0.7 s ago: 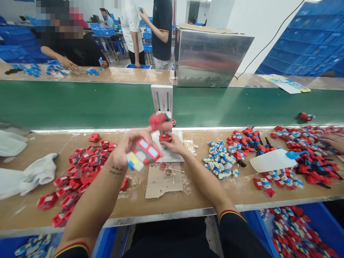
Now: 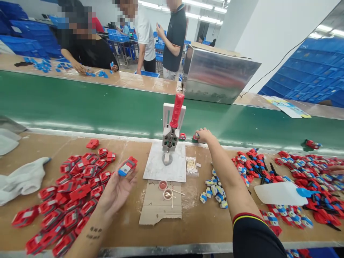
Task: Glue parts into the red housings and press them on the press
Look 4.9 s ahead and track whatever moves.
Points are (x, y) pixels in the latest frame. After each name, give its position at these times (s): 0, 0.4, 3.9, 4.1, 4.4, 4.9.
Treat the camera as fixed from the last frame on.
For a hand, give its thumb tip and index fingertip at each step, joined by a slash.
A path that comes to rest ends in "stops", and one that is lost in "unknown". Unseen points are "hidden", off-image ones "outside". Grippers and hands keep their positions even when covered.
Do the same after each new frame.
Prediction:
red housing with blue-white insert: (196, 136) hidden (234, 145) stops
red housing with blue-white insert: (127, 167) (145, 157) (168, 154) stops
red plastic housing: hidden hidden hidden (145, 222) (131, 191) (142, 176)
cotton swab: (177, 192) (177, 192) (177, 192) (177, 192) (177, 192) (166, 191)
left hand: (118, 171)/(124, 166) (148, 157)/(143, 153) unknown
right hand: (191, 135)/(193, 131) (182, 121)/(183, 120) unknown

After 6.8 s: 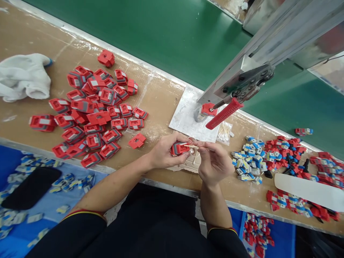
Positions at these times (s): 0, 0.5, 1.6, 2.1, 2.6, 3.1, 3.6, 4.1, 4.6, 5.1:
red plastic housing: (180, 148) (180, 146) (184, 147) (184, 146) (191, 142) (191, 138) (216, 168) (196, 169) (177, 162) (156, 136)
blue, white and yellow insert: hidden hidden hidden hidden hidden (253, 136) (226, 169) (194, 163) (167, 159) (152, 138)
cotton swab: (189, 145) (201, 152) (192, 150) (202, 152) stops
left hand: (190, 155)/(189, 145) (188, 152)/(188, 143) (190, 153)/(196, 142) (190, 151)/(195, 142) (184, 145)/(188, 134) (186, 142)/(181, 125) (202, 169)/(203, 150) (193, 174)/(199, 152) (172, 163)/(172, 137) (149, 145)/(147, 124)
right hand: (200, 147)/(202, 143) (207, 152)/(204, 150) (196, 150)/(197, 148) (213, 153)/(215, 151) (249, 147)/(247, 138) (251, 138)/(250, 133) (226, 176)/(223, 158) (199, 170)/(194, 168) (226, 162)/(238, 140) unknown

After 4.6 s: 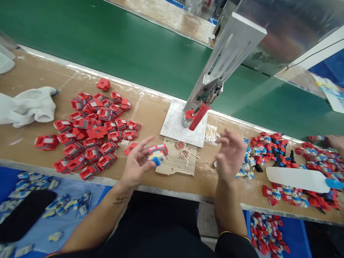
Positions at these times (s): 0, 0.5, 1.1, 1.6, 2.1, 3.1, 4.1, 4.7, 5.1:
red toggle press lever: (198, 117) (265, 11) (261, 25) (261, 25) (233, 115) (201, 110) (199, 115) stops
red housing with blue-white insert: (190, 115) (190, 115) (208, 119) (233, 110) stops
red plastic housing: (157, 150) (143, 133) (146, 124) (186, 108) (191, 112) stops
red plastic housing: hidden hidden hidden hidden hidden hidden (151, 117) (173, 148) (171, 150)
blue, white and yellow insert: (157, 158) (143, 141) (149, 133) hidden hidden hidden hidden hidden hidden
cotton swab: (193, 155) (193, 155) (193, 155) (193, 155) (193, 155) (193, 155) (183, 151) (191, 150) (178, 150)
left hand: (161, 160)/(160, 139) (140, 146)/(138, 131) (150, 136)/(143, 122) (187, 117)/(185, 102) (190, 120)/(193, 110) (191, 121)/(195, 111) (151, 126)/(149, 102) (177, 153)/(177, 143) (175, 153)/(174, 145)

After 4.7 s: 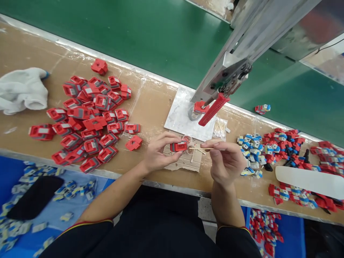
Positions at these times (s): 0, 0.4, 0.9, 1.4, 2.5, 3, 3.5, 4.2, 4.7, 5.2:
cotton swab: (199, 148) (185, 148) (187, 146) (189, 148) (188, 146) (187, 145) (185, 147) (196, 150) (190, 148) (191, 150)
left hand: (183, 151)/(185, 141) (182, 151)/(181, 143) (181, 151)/(180, 143) (178, 148)/(180, 142) (181, 150)/(182, 144) (178, 149)/(181, 144) (180, 150)/(181, 145) (180, 150)/(179, 145) (176, 145)/(180, 139) (180, 148)/(180, 142)
right hand: (212, 149)/(213, 147) (190, 149)/(194, 147) (190, 149)/(191, 146) (195, 151)/(188, 154) (190, 151)/(187, 151) (188, 153)/(184, 154) (189, 154)/(182, 156) (202, 151)/(199, 150) (195, 152)/(189, 151) (200, 149)/(197, 150)

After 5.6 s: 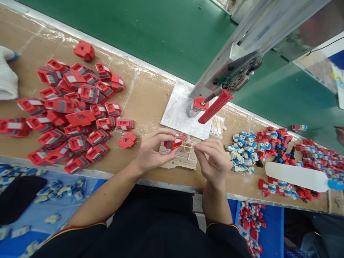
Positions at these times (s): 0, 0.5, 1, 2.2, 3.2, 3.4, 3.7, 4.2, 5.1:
red plastic housing: (200, 104) (200, 104) (200, 104) (200, 104) (200, 104) (200, 104) (203, 104) (238, 92) (321, 104)
red plastic housing: (173, 143) (172, 131) (182, 136) (186, 159) (138, 140) (122, 141) (138, 137) (129, 127) (199, 100)
blue, white and yellow insert: hidden hidden (219, 157) (188, 164) (135, 142) (121, 146) (135, 143) (132, 139) hidden
cotton swab: (188, 146) (196, 148) stops
left hand: (177, 146)/(177, 141) (170, 137)/(170, 127) (173, 141)/(169, 125) (181, 175)/(184, 155) (123, 140)/(137, 131) (111, 142)/(124, 129) (125, 141)/(132, 127) (131, 142)/(121, 125) (196, 109)/(192, 100)
right hand: (195, 147)/(190, 147) (211, 159)/(211, 149) (216, 159)/(215, 153) (182, 167)/(190, 159) unknown

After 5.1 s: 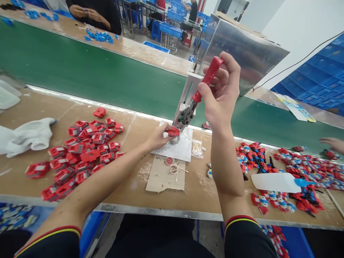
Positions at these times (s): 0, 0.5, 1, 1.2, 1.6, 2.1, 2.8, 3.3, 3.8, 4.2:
red toggle press lever: (208, 79) (189, 140) (186, 141) (184, 141) (182, 142) (180, 136) stops
red plastic housing: hidden hidden hidden hidden hidden hidden (113, 113) (152, 163) (156, 173) (153, 174)
cotton swab: (182, 169) (182, 169) (182, 169) (182, 169) (182, 169) (182, 169) (182, 169) (174, 170) (178, 166) (165, 167)
left hand: (175, 137)/(171, 132) (178, 139)/(177, 133) (178, 137)/(179, 133) (177, 137)/(179, 134) (178, 138)/(180, 134) (176, 140)/(180, 135) (117, 117)/(118, 113) (159, 166)/(157, 158) (162, 179)/(159, 168) (158, 179)/(158, 170)
right hand: (197, 81)/(217, 48) (188, 141)/(178, 140) (195, 143)/(196, 141) (192, 148)/(194, 147) (179, 148)/(191, 149) (175, 145)/(186, 151) (183, 175)/(183, 167) (173, 171)/(170, 172) (182, 165)/(182, 165) (165, 164)/(166, 160)

